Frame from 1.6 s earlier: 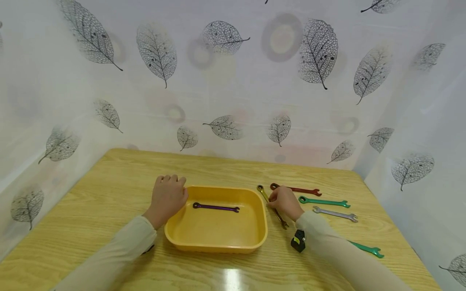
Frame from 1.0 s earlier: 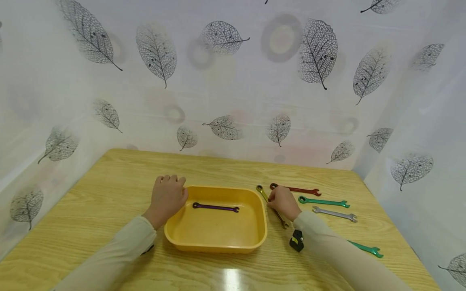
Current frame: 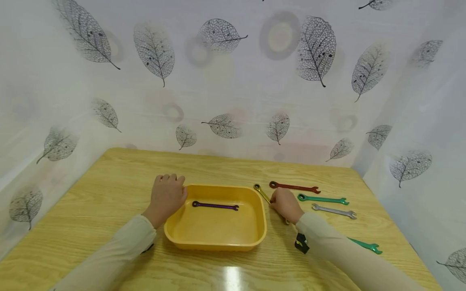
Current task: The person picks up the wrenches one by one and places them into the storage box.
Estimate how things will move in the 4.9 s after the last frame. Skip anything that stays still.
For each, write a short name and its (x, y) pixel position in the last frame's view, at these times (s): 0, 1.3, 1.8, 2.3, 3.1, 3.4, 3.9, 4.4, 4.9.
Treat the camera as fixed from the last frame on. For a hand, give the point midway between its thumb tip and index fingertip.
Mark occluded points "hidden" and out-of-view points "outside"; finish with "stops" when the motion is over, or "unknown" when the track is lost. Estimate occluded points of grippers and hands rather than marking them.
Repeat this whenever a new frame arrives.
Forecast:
gold ratchet wrench: (273, 205) (274, 203) (278, 199) (281, 196) (285, 183) (283, 179) (270, 180) (257, 182) (247, 182)
right hand: (270, 207) (273, 205) (280, 201) (286, 200) (294, 188) (293, 185) (279, 185) (266, 187) (255, 187)

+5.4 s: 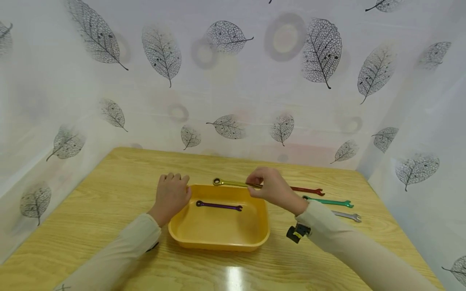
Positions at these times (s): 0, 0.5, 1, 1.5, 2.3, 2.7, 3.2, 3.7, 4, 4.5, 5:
gold ratchet wrench: (238, 184) (229, 188) (220, 192) (213, 194) (215, 194) (212, 196) (210, 199) (210, 201) (209, 202) (209, 204) (210, 207)
right hand: (247, 189) (237, 191) (228, 194) (221, 195) (223, 195) (220, 197) (217, 201) (213, 203) (212, 204) (215, 206) (215, 209)

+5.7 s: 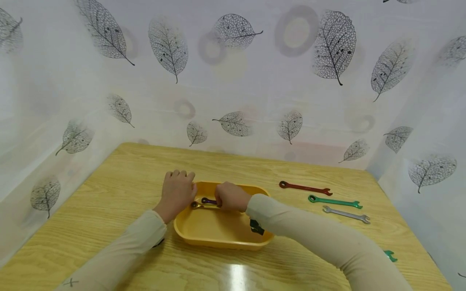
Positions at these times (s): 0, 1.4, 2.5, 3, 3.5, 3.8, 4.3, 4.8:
right hand: (221, 207) (223, 206) (223, 204) (222, 205) (220, 204) (224, 201) (237, 193) (257, 190)

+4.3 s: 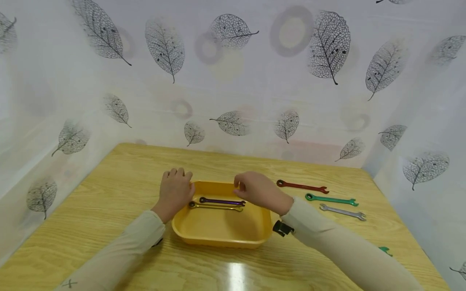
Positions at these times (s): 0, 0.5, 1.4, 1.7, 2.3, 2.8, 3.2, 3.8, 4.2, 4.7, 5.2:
right hand: (234, 192) (254, 189) (289, 190) (305, 190) (328, 206) (343, 223) (350, 234) (355, 244) (357, 245) (360, 247) (362, 247)

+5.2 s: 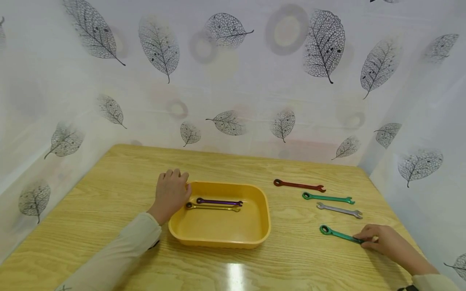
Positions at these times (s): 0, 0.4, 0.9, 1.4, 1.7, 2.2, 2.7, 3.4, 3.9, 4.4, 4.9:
large green ratchet wrench: (351, 238) (351, 238) (351, 238) (351, 238) (350, 238) (348, 233) (349, 235) (347, 233) (349, 236) (349, 230) (349, 229)
right hand: (358, 245) (357, 245) (362, 245) (360, 245) (360, 245) (360, 243) (361, 244) (351, 241) (351, 242) (354, 238) (354, 236)

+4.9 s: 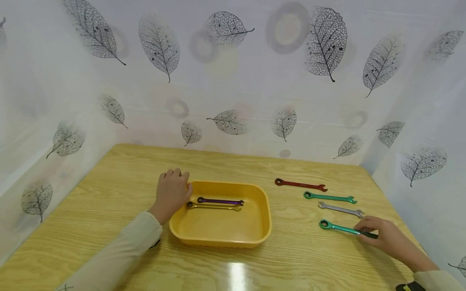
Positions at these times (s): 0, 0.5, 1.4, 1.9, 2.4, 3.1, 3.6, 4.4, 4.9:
large green ratchet wrench: (350, 230) (350, 228) (346, 213) (345, 204) (335, 192) (315, 181) (294, 179) (264, 182) (246, 185)
right hand: (356, 236) (356, 231) (353, 217) (351, 209) (342, 197) (323, 186) (302, 183) (272, 187) (255, 190)

